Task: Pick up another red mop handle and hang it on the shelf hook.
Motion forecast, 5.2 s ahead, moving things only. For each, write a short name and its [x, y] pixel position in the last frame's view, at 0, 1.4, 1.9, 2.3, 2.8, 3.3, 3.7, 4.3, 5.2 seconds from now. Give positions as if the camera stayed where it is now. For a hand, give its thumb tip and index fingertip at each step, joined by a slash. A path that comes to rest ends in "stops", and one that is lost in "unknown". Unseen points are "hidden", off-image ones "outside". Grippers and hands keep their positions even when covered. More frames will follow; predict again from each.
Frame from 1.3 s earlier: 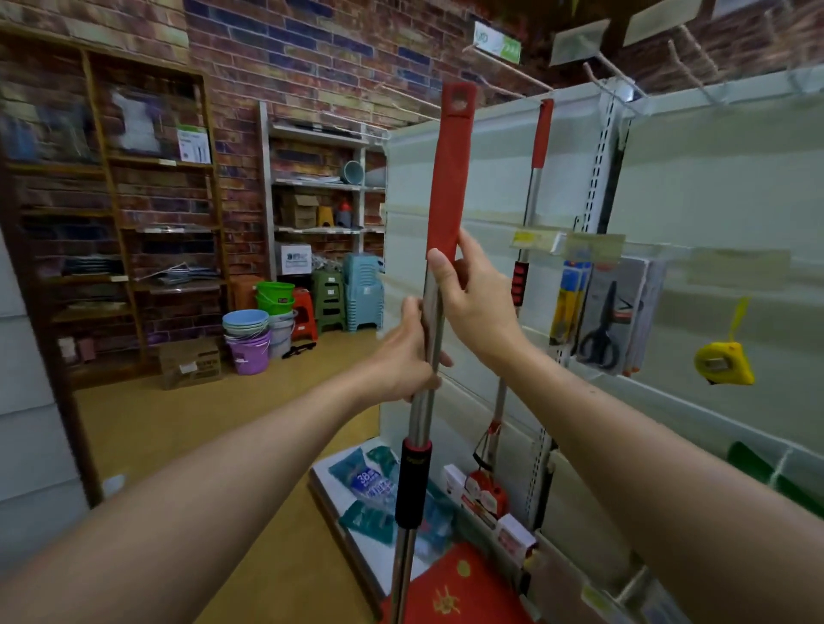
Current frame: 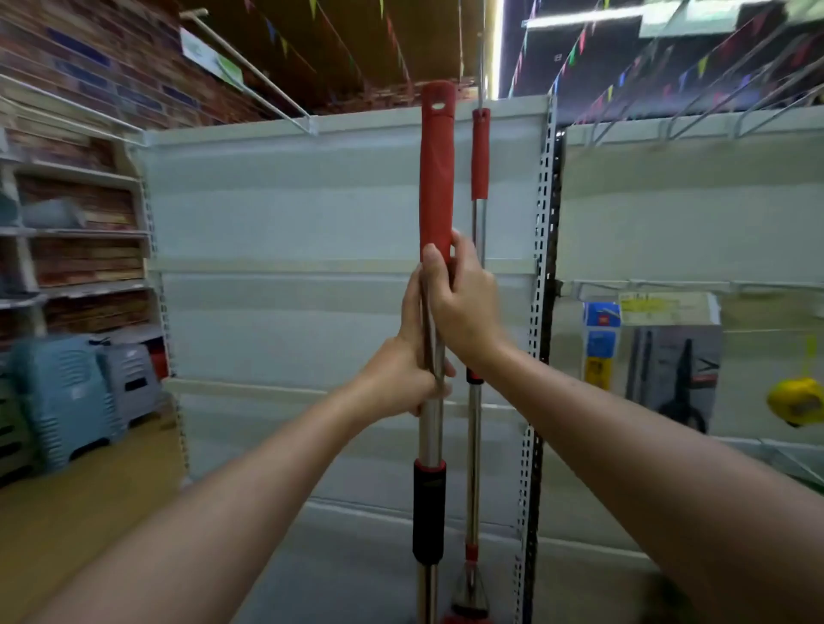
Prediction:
red mop with black foam grip: [429, 512] [468, 385] [475, 386] [472, 383] [473, 374] [467, 377] [462, 379] [462, 379] [469, 369]
left hand: [450, 376]/[420, 258] [495, 285]/[466, 190] [504, 281]/[480, 180] [500, 275]/[471, 171] [498, 265]/[465, 164] [493, 268]/[465, 169] [489, 266]/[460, 170] [492, 268]/[459, 174] [499, 227]/[460, 148]
right hand: [425, 244]/[432, 232] [474, 163]/[481, 171] [488, 151]/[495, 159] [481, 141]/[485, 151] [471, 139]/[480, 148] [473, 146]/[476, 159] [470, 147]/[474, 161] [479, 79]/[490, 34] [479, 96]/[483, 56]

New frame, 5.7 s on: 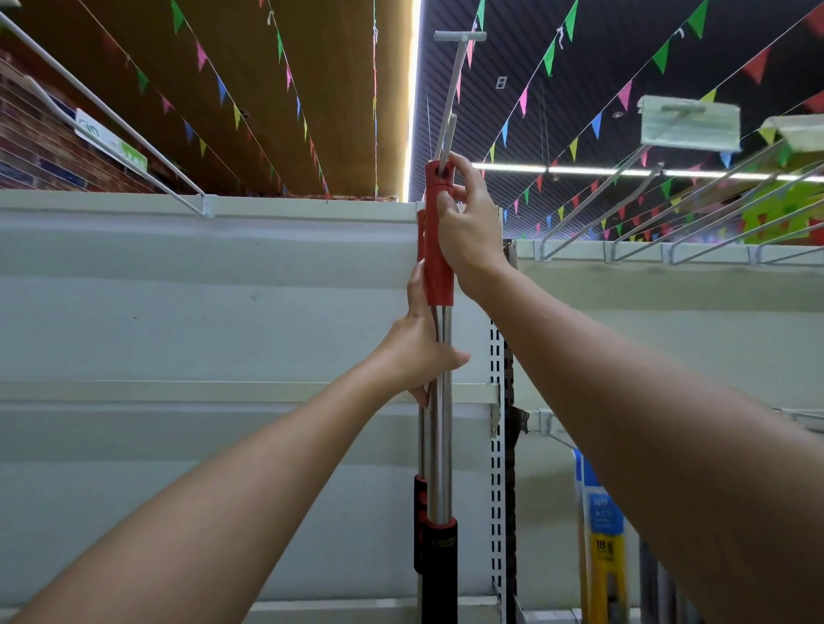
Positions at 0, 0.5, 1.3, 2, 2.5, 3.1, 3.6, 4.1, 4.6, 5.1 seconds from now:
red mop with black foam grip: [439, 582] [432, 564] [431, 543] [431, 541] [430, 549] [427, 539] [428, 538] [427, 539] [421, 547] [454, 582]
left hand: [466, 347]/[413, 255] [459, 347]/[413, 270] [451, 342]/[427, 295] [461, 430]/[415, 351] [446, 480]/[421, 396] [449, 470]/[429, 410] [445, 522]/[419, 433] [444, 552]/[432, 497] [471, 605]/[435, 511] outside/[605, 553]
right hand: [441, 199]/[444, 158] [415, 279]/[446, 213] [420, 299]/[446, 249] [435, 352]/[439, 326] [422, 395]/[436, 359] [425, 444]/[435, 398] [421, 477]/[435, 425] [418, 511]/[440, 455] [443, 586]/[467, 510] outside/[699, 589]

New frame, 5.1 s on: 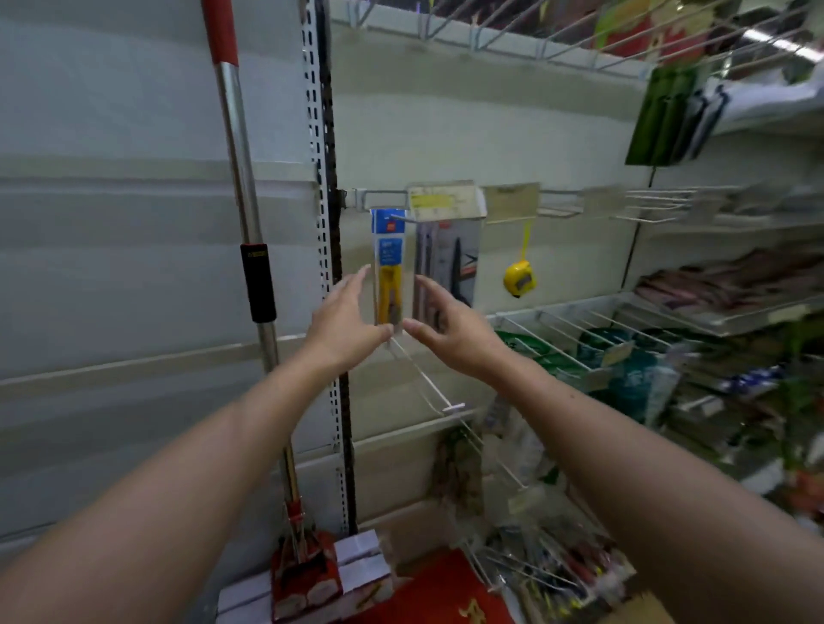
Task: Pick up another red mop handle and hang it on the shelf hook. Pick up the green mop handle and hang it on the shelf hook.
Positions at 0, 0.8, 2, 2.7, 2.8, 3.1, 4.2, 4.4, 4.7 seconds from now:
left hand: [399, 324]/[369, 258] outside outside outside outside outside outside outside outside
right hand: [401, 318]/[419, 269] outside outside outside outside outside outside outside outside

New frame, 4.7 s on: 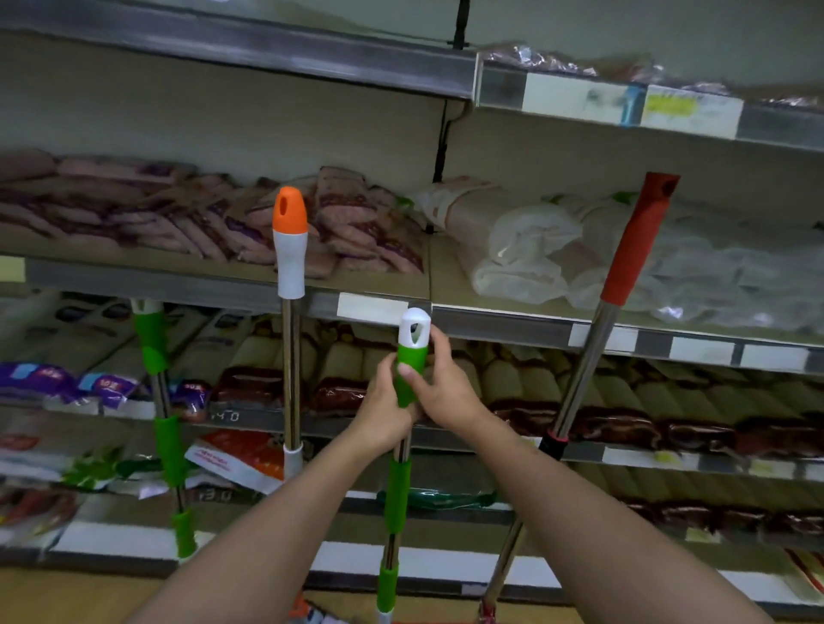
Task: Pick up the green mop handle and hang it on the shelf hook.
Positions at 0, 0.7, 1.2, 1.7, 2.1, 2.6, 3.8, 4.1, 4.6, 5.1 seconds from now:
green sponge mop with white tip: [398, 495] [391, 546] [359, 588] outside outside outside outside outside outside outside
left hand: [430, 399]/[398, 349] [410, 453]/[386, 395] [369, 507]/[300, 437] outside outside unknown
right hand: [400, 365]/[422, 322] [398, 432]/[410, 377] [336, 496]/[345, 422] outside unknown

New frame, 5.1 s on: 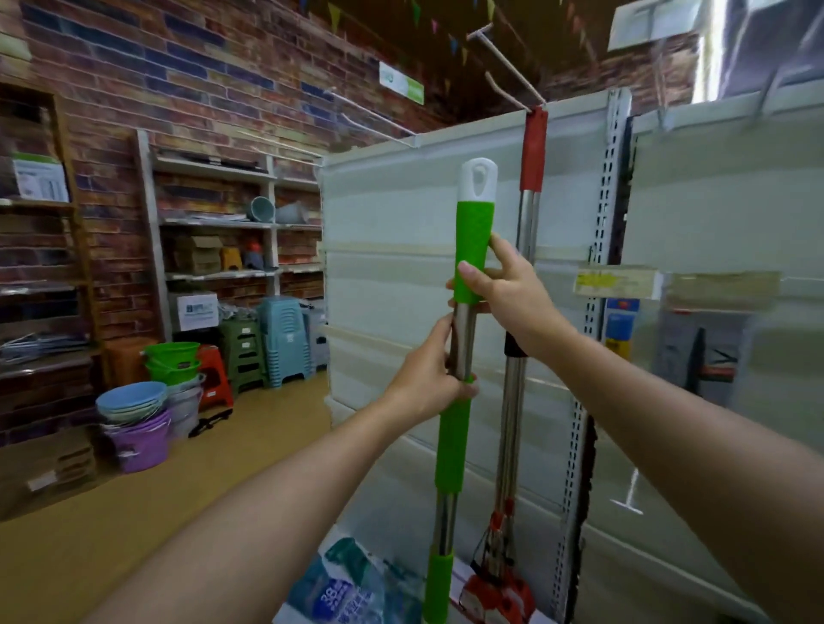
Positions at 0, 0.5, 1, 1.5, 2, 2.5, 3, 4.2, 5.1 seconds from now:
green sponge mop with white tip: [452, 444] [443, 386] [455, 350] [407, 328] [373, 308] [352, 295] [340, 271] [365, 254] [382, 259]
left hand: [480, 385]/[463, 309] [471, 343]/[473, 285] [475, 315]/[475, 264] [427, 299]/[432, 263] [387, 280]/[391, 246] [366, 291]/[374, 254] [356, 265]/[354, 235] [374, 244]/[375, 216] [390, 250]/[387, 221]
right hand: [457, 265]/[466, 233] [456, 247]/[474, 222] [452, 231]/[466, 219] [415, 239]/[426, 216] [375, 224]/[387, 201] [348, 215]/[360, 190] [329, 176]/[344, 162] [353, 160]/[365, 149] [383, 218]/[384, 179]

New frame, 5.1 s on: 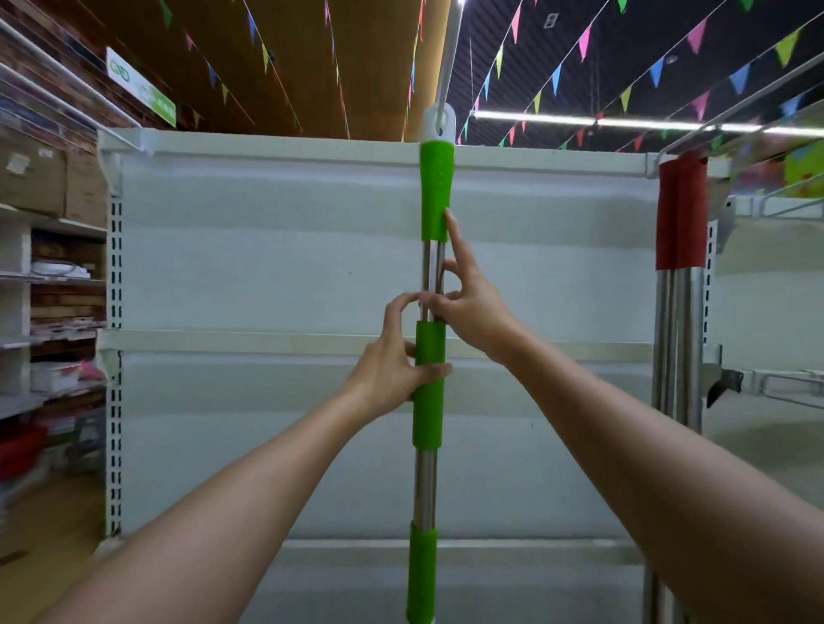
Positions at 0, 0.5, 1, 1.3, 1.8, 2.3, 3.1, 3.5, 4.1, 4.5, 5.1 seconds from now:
green sponge mop with white tip: [429, 386] [430, 379] [424, 376] [425, 374] [427, 373] stops
left hand: [450, 364]/[422, 297] [443, 379]/[410, 302] [434, 372]/[416, 300] [432, 371]/[418, 301] [434, 369]/[417, 303] [433, 380]/[415, 308] [424, 405]/[419, 355] [431, 412]/[419, 376] [435, 451]/[399, 393] [435, 541]/[408, 451] outside
right hand: [424, 291]/[446, 206] [425, 327]/[443, 250] [419, 349]/[431, 272] [417, 349]/[430, 274] [418, 349]/[431, 280] [417, 354]/[431, 281] [422, 394]/[433, 314] [433, 408]/[439, 335] [429, 438]/[439, 367] [422, 480]/[443, 425] outside

